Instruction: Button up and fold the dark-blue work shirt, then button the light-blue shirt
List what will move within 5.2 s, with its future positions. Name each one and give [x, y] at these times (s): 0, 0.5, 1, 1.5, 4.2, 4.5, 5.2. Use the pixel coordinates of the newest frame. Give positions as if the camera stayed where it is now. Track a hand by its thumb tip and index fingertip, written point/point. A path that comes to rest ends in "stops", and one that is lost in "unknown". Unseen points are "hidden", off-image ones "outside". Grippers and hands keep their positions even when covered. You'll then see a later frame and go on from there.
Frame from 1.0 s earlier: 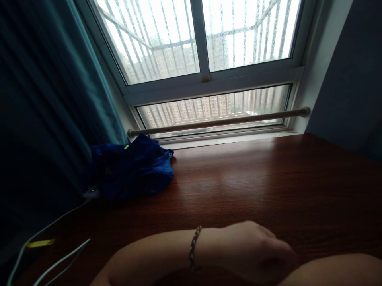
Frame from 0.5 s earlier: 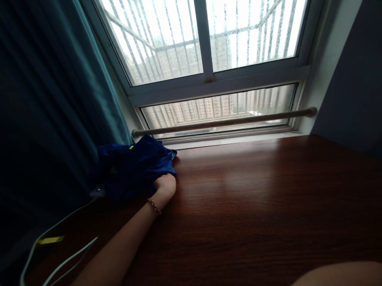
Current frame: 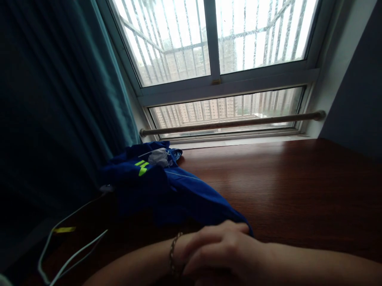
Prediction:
dark-blue work shirt with reflective stripes: [167, 189] [161, 194] [204, 176] [213, 173] [246, 214] [246, 212] [252, 199]
left hand: [237, 222]/[236, 231] outside/[253, 278] [225, 209]/[235, 196] [208, 184]/[218, 172] [196, 166]/[198, 162] [210, 182]/[211, 178] [208, 199]/[211, 198]
right hand: outside [221, 209]/[215, 211] [282, 149]/[282, 146] [248, 172]/[241, 171] [252, 165]/[253, 161] [257, 151]/[265, 149] [268, 135]/[270, 133]

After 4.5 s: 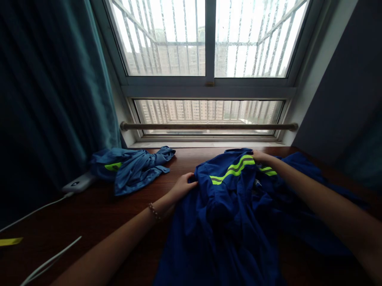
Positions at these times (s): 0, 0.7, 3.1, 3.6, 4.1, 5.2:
dark-blue work shirt with reflective stripes: [236, 211] [242, 197] hidden [233, 208] hidden [230, 214]
left hand: [199, 183]/[200, 178] [197, 199]/[200, 199] unknown
right hand: [245, 155]/[251, 153] [255, 141]/[256, 139] [294, 226]/[285, 201] [305, 207]/[290, 204] unknown

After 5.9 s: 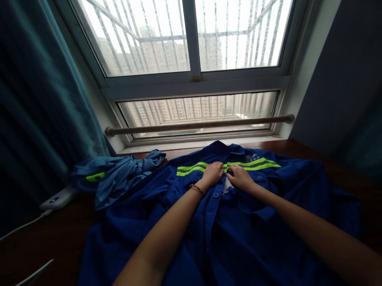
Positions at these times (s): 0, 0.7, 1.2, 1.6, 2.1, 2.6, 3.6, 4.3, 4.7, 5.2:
left hand: [224, 170]/[224, 164] [225, 178]/[222, 175] [226, 173]/[222, 172] [226, 174]/[224, 173] [227, 172]/[225, 171] [228, 170]/[225, 172] [228, 170]/[224, 168] [229, 170]/[223, 166] [230, 173]/[224, 166] [225, 171]/[222, 165]

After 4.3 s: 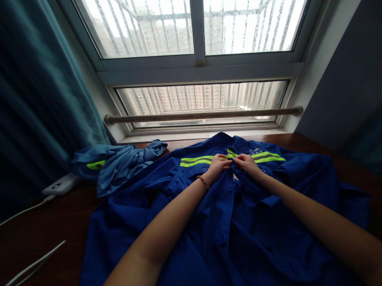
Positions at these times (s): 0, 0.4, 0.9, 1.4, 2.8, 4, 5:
dark-blue work shirt with reflective stripes: [227, 211] [227, 211] [225, 209] [209, 206] [210, 207] [210, 210] [208, 211]
left hand: [233, 161]/[226, 157] [233, 165]/[227, 157] [229, 162]/[225, 156] [218, 155]/[217, 150] [226, 169]/[221, 168] [224, 173]/[223, 170] [221, 171]/[215, 167]
right hand: [232, 159]/[235, 162] [233, 158]/[236, 163] [232, 163]/[234, 164] [243, 189]/[237, 189] [230, 164]/[227, 166] [226, 171]/[225, 171] [223, 173]/[226, 171]

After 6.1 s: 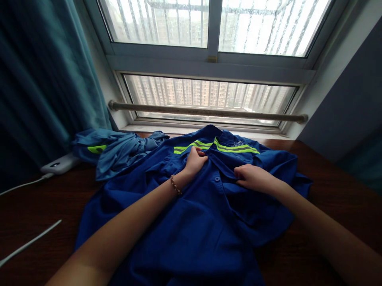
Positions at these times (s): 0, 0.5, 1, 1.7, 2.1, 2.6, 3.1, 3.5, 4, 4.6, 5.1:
dark-blue work shirt with reflective stripes: [200, 203] [199, 203] [200, 203] [202, 203] [201, 203] [201, 203] [201, 203] [203, 206] [202, 207] [202, 207] [195, 196]
left hand: [208, 157]/[202, 150] [220, 191]/[218, 188] [223, 186]/[218, 185] [230, 175]/[226, 174] [231, 177]/[226, 176] [230, 169]/[224, 169] [228, 172]/[226, 170] [225, 167]/[220, 165] [220, 164]/[217, 161] [227, 167]/[219, 161] [199, 145]/[193, 142]
right hand: [241, 182]/[239, 181] [232, 170]/[232, 177] [238, 188]/[236, 187] [235, 166]/[231, 164] [233, 168]/[229, 165] [232, 166]/[228, 163] [229, 170]/[228, 170] [228, 171]/[228, 169] [223, 171]/[227, 167] [228, 161]/[229, 171] [252, 164]/[250, 162]

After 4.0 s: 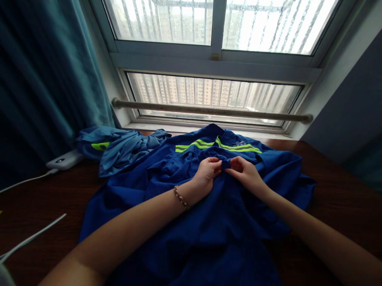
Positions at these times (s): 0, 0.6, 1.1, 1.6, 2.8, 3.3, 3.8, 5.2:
dark-blue work shirt with reflective stripes: [204, 205] [204, 205] [196, 194] [192, 188] [197, 193] [197, 192] [197, 192] [197, 197]
left hand: [223, 163]/[219, 160] [229, 166]/[221, 160] [201, 143]/[195, 140] [193, 140]/[188, 137] [217, 160]/[217, 147] [220, 162]/[219, 148] [224, 158]/[217, 165] [226, 168]/[221, 155]
right hand: [225, 170]/[229, 166] [230, 160]/[231, 170] [255, 163]/[253, 162] [252, 161]/[251, 146] [265, 174]/[245, 156] [254, 149]/[257, 160] [247, 161]/[247, 139] [249, 176]/[248, 182]

